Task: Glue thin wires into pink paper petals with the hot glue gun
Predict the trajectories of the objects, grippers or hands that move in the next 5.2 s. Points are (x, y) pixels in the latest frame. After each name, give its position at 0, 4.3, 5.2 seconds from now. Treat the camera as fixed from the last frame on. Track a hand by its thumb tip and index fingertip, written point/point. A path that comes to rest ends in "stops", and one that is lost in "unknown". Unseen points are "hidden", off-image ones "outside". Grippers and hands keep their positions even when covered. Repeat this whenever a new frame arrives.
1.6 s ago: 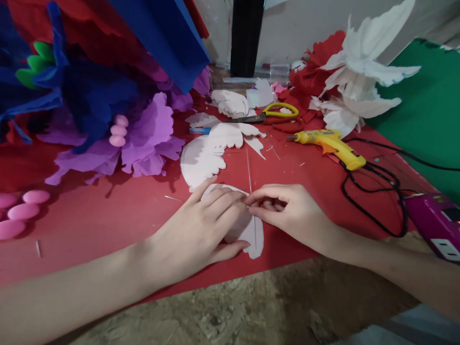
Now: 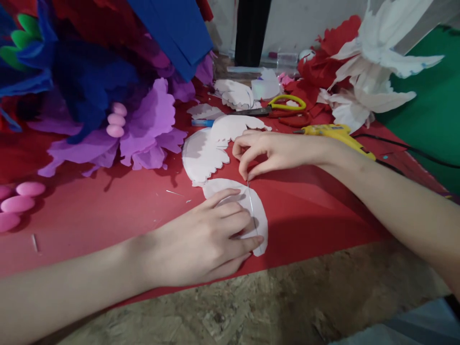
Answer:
thin silver wire: (251, 201) (253, 133) (247, 148)
scissors with yellow and red handles: (270, 109) (281, 160) (296, 81)
left hand: (251, 245)/(265, 246) (246, 141)/(236, 160) (240, 155)/(229, 165)
right hand: (245, 179)/(249, 183) (269, 177)/(298, 189) (282, 101)/(287, 104)

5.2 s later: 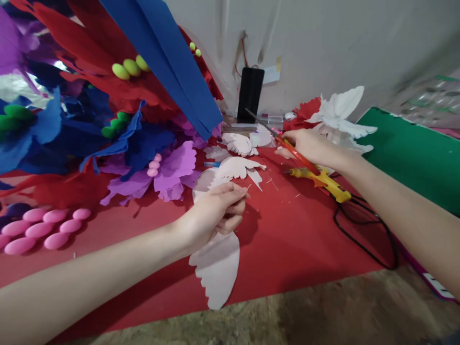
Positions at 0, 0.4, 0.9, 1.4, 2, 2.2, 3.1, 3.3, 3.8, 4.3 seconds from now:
pale pink paper petal: (218, 263) (218, 263) (218, 263) (223, 233) (241, 226) (243, 226) (251, 236) (243, 234) stops
thin silver wire: (247, 189) (245, 189) (254, 207) (265, 232) (271, 238) (270, 234) (266, 230) (266, 230) (243, 232) (250, 231)
scissors with yellow and red handles: (280, 140) (267, 146) stops
left hand: (242, 193)/(235, 201) (241, 192)/(237, 200) (255, 206)/(246, 218) (234, 285)/(229, 271) (262, 266)/(246, 254) (252, 254)/(247, 253) (241, 236)/(252, 252) (227, 233)/(239, 241) (228, 235)/(237, 243) (232, 236)/(242, 243)
right hand: (272, 152)/(277, 153) (270, 145)/(263, 139) (257, 204)/(255, 209) (281, 211)/(280, 217) (283, 214)/(282, 222) (283, 212)/(283, 219) (276, 214)/(273, 221) (276, 211)/(274, 220) (247, 203)/(242, 207) (263, 240)/(254, 239)

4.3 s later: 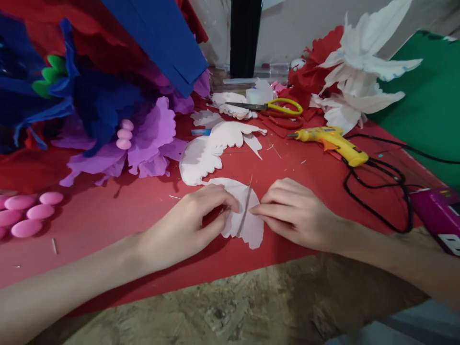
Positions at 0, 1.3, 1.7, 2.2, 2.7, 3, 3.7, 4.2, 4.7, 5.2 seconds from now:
thin silver wire: (247, 204) (253, 211) (254, 207) (254, 208) (254, 207) (254, 208) (251, 211) (249, 212) (249, 212) (249, 202)
left hand: (224, 211)/(237, 218) (217, 206)/(227, 212) (216, 204)/(227, 211) (216, 205)/(228, 212) (219, 204)/(229, 209) (219, 203)/(229, 209) (218, 205)/(228, 210) (219, 205)/(228, 211) (218, 206)/(230, 211) (231, 211)/(240, 227)
right hand: (261, 213)/(251, 213) (262, 223)/(256, 223) (256, 235)/(253, 184) (254, 242)/(251, 179) (255, 238)/(249, 177) (255, 240)/(249, 176) (249, 247)/(245, 179) (255, 241)/(248, 182) (272, 223)/(258, 220) (274, 223)/(258, 222)

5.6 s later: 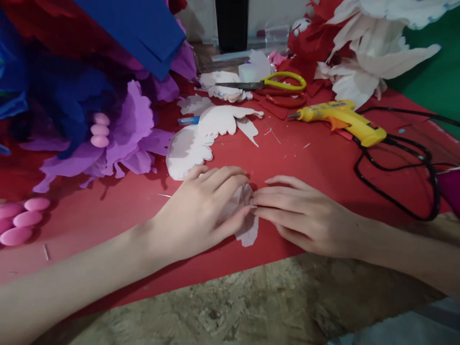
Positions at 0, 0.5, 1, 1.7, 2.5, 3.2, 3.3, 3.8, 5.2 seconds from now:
thin silver wire: (249, 201) (246, 212) stops
left hand: (247, 204)/(246, 189) (226, 188)/(243, 185) (215, 186)/(218, 194) (252, 220)/(243, 178) (247, 240)/(242, 174) (249, 243)/(241, 175) (249, 243)/(241, 175) (251, 244)/(241, 175) (250, 241)/(245, 181)
right hand: (272, 218)/(252, 215) (272, 218)/(254, 218) (271, 217)/(253, 218) (272, 218)/(251, 219) (272, 216)/(254, 217) (274, 220)/(255, 219) (272, 223)/(255, 224) (336, 133)/(325, 118) unknown

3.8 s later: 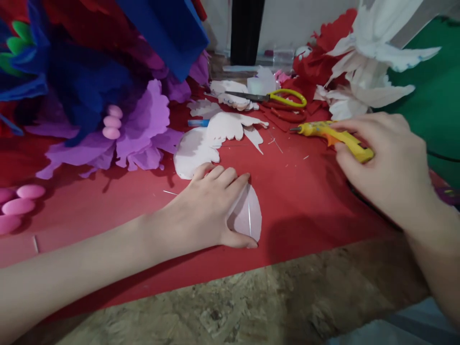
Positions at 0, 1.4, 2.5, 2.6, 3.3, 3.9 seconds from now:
yellow hot glue gun: (334, 132) hidden (306, 178) (307, 178) (310, 176) (316, 164)
left hand: (253, 246)/(245, 179) (252, 243)/(249, 185) (256, 247)/(249, 189) (256, 247)/(250, 188) (256, 243)/(249, 187) (256, 246)/(252, 178)

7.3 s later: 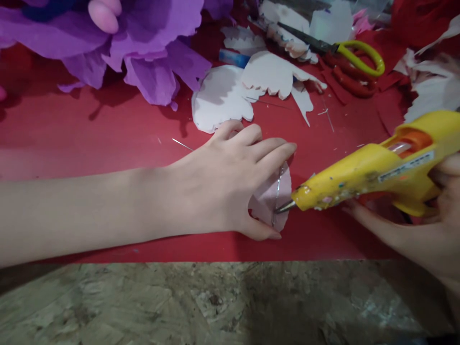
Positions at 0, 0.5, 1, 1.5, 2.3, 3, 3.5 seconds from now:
pale pink paper petal: (270, 197) (271, 198) (270, 198) (270, 198) (269, 198) (270, 193) (294, 179)
thin silver wire: (277, 195) (277, 197) (276, 198) (277, 196) (278, 198) (281, 193) (314, 187)
yellow hot glue gun: (392, 165) (393, 150) (397, 142) (396, 144) (391, 142) (424, 118) (422, 116)
left hand: (277, 231)/(287, 160) (278, 235)/(288, 163) (274, 232)/(286, 162) (275, 236)/(285, 162) (277, 233)/(285, 156) (276, 239)/(289, 151) (284, 99)/(266, 145)
right hand: (341, 201)/(379, 177) (345, 182)/(385, 157) (345, 172)/(388, 149) (342, 172)/(392, 148) (346, 168)/(390, 153) (401, 153)/(406, 136) (395, 138)/(400, 140)

